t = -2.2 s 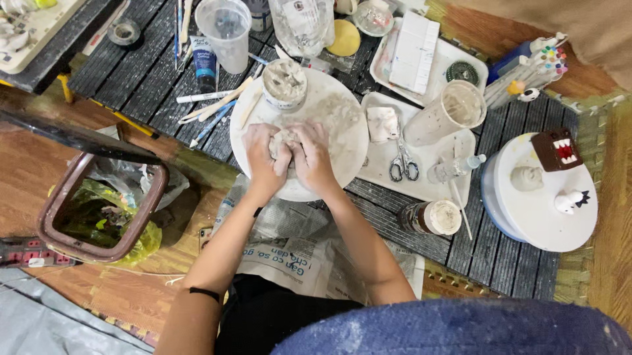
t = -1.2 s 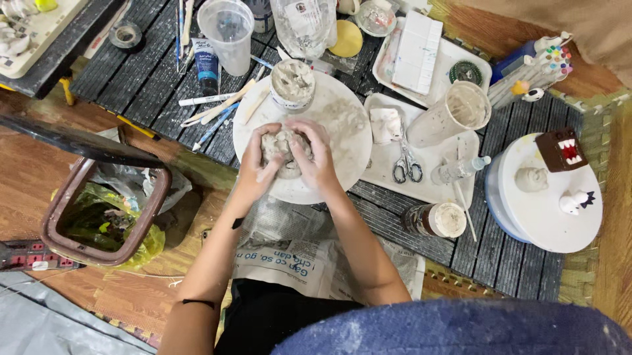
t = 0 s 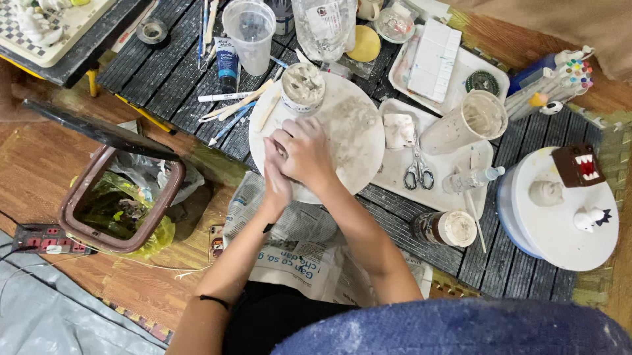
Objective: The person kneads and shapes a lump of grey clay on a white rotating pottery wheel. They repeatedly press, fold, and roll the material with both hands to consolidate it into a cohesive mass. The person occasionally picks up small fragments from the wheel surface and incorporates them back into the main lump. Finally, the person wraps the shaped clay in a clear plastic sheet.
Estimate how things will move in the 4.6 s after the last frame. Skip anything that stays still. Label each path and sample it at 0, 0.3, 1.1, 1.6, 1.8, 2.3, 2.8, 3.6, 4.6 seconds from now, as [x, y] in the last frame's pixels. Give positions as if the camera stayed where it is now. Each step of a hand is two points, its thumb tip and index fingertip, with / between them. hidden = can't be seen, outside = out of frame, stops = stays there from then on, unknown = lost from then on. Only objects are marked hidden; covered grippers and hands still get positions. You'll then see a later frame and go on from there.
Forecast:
grey clay lump: [284, 151] [284, 154] [303, 149] [306, 149] [302, 148] [310, 155] [311, 143] [306, 153] [313, 148]
left hand: [268, 156]/[275, 128] [273, 163]/[270, 130] [295, 134]/[289, 121] [267, 132]/[264, 123] [272, 138]/[267, 123] [314, 175]/[303, 138] [324, 165]/[312, 127] [321, 187]/[296, 135] [284, 137]/[284, 120]
right hand: [269, 146]/[277, 143] [268, 144]/[278, 148] [306, 130]/[307, 114] [339, 125]/[336, 119] [334, 144]/[337, 134] [341, 135]/[340, 132] [337, 118]/[330, 117] [333, 123]/[323, 139] [358, 143]/[359, 124]

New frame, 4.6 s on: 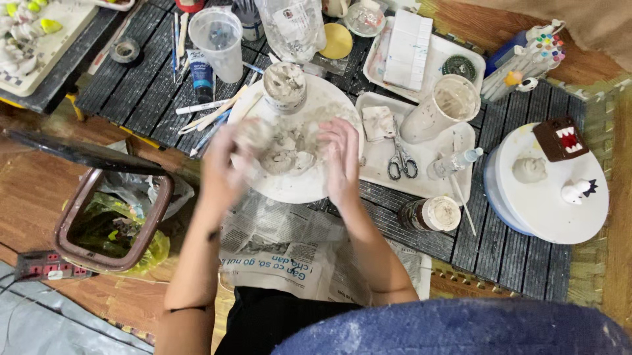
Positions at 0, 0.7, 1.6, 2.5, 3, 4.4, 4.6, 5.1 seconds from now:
grey clay lump: [283, 153] [279, 144] [253, 146] [258, 147] [260, 152] [260, 161] [260, 153] [257, 160]
left hand: [251, 145]/[249, 127] [305, 166]/[298, 152] [209, 154]/[207, 141] [235, 140]/[233, 138] [237, 145]/[235, 141] [235, 195]/[232, 170] [238, 185]/[229, 158] [243, 181]/[234, 157]
right hand: [330, 143]/[329, 123] [334, 125]/[314, 153] [258, 140]/[261, 132] [242, 132]/[258, 119] [256, 115]/[263, 128] [251, 167]/[262, 142] [249, 162]/[260, 133] [262, 172]/[257, 150]

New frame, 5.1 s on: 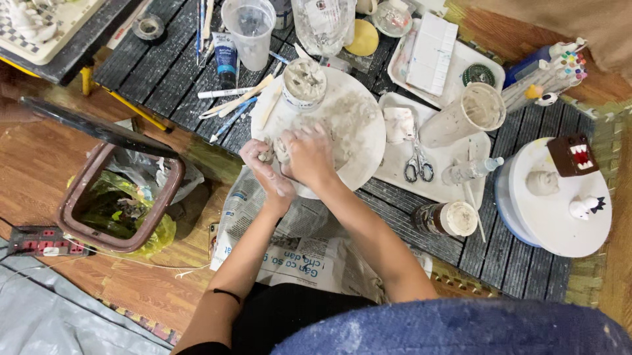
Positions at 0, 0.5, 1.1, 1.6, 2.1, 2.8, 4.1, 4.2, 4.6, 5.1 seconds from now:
grey clay lump: [285, 151] [291, 152] [296, 148] [304, 156] [308, 152] [307, 149] [329, 146] [330, 145] [319, 150] [318, 150]
left hand: [274, 169]/[265, 146] [273, 161]/[261, 145] [268, 158]/[252, 141] [307, 162]/[297, 141] [314, 167]/[310, 152] [269, 130]/[264, 113] [341, 162]/[320, 143] [341, 159]/[320, 144] [330, 158]/[325, 148] [324, 175]/[303, 135]
right hand: [288, 163]/[285, 142] [301, 137]/[309, 120] [309, 134]/[319, 114] [310, 166]/[307, 147] [315, 166]/[310, 159] [347, 143]/[354, 134] [348, 122]/[349, 111] [347, 122]/[347, 114] [342, 120]/[340, 121] [347, 122]/[347, 118]

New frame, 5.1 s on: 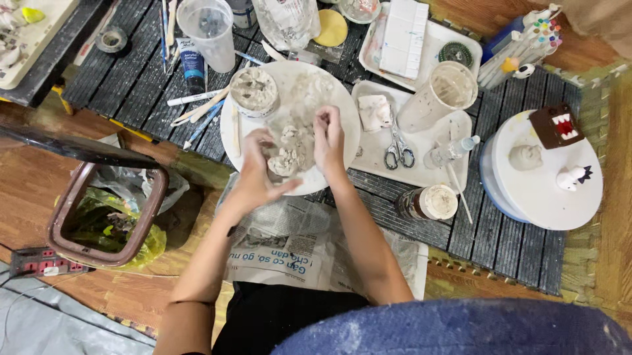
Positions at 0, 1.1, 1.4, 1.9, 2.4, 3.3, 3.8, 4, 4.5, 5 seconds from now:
grey clay lump: [290, 151] [290, 149] [287, 145] [291, 143] [291, 148] [294, 149] [290, 134] [290, 135] [296, 136] [294, 145]
left hand: [298, 176]/[270, 138] [311, 152]/[271, 136] [303, 142]/[283, 141] [306, 161]/[275, 144] [302, 148]/[285, 143] [301, 164]/[272, 138] [299, 123]/[286, 124] [298, 122]/[289, 127] [281, 129]/[287, 126] [277, 129]/[289, 133]
right hand: [318, 118]/[318, 114] [323, 120]/[313, 123] [324, 120]/[314, 125] [321, 116]/[316, 122] [312, 111]/[313, 131] [329, 133]/[337, 125] [312, 116]/[312, 127] [315, 112]/[315, 130] [303, 147]/[311, 127] [297, 122]/[299, 117]

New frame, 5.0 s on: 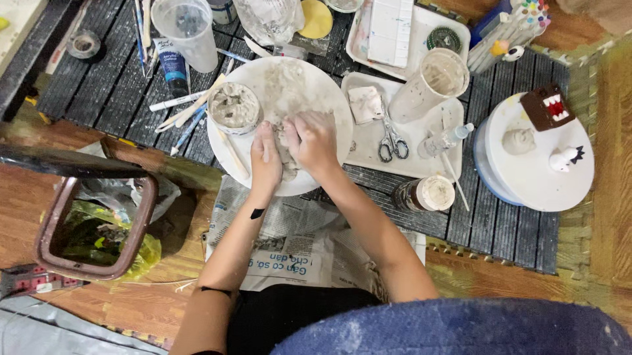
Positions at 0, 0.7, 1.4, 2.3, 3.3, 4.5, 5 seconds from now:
grey clay lump: [285, 146] [286, 149] [286, 150] [297, 140] [291, 168] [300, 147] [327, 165]
left hand: [266, 130]/[279, 133] [266, 134]/[277, 135] [269, 135]/[279, 137] [318, 136]/[289, 123] [315, 178]/[289, 144] [324, 171]/[293, 121] [345, 174]/[330, 152]
right hand: [287, 122]/[288, 117] [287, 126]/[300, 120] [293, 121]/[291, 131] [323, 116]/[320, 132] [303, 141]/[301, 143] [318, 133]/[307, 119] [334, 121]/[332, 150]

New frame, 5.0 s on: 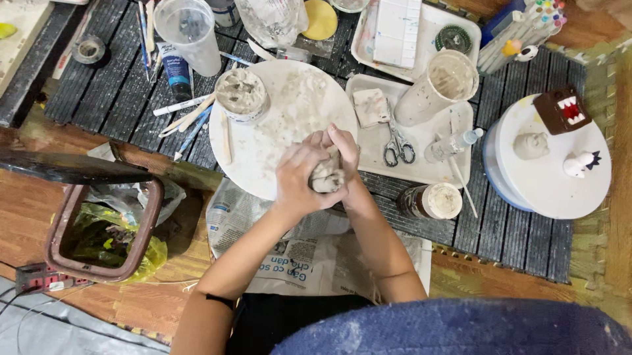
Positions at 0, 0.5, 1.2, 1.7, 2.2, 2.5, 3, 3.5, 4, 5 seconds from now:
grey clay lump: [326, 172] [289, 152] [310, 146] [272, 154] [244, 149] [246, 140] [257, 129] [244, 105] [242, 114] [237, 107]
left hand: [343, 181]/[328, 159] [268, 147]/[262, 141] [328, 143]/[306, 137] [244, 136]/[243, 148] [202, 136]/[211, 146] [220, 135]/[219, 140] [294, 155]/[253, 111] [251, 131]/[244, 79] [234, 91]/[242, 78] [245, 115]/[227, 82]
right hand: [334, 126]/[332, 156] [329, 136]/[320, 116] [342, 130]/[325, 144] [309, 138]/[311, 117] [324, 149]/[326, 136] [308, 169]/[306, 161] [307, 167]/[305, 164] [308, 170]/[305, 167] [314, 170]/[309, 171] [251, 136]/[257, 99]

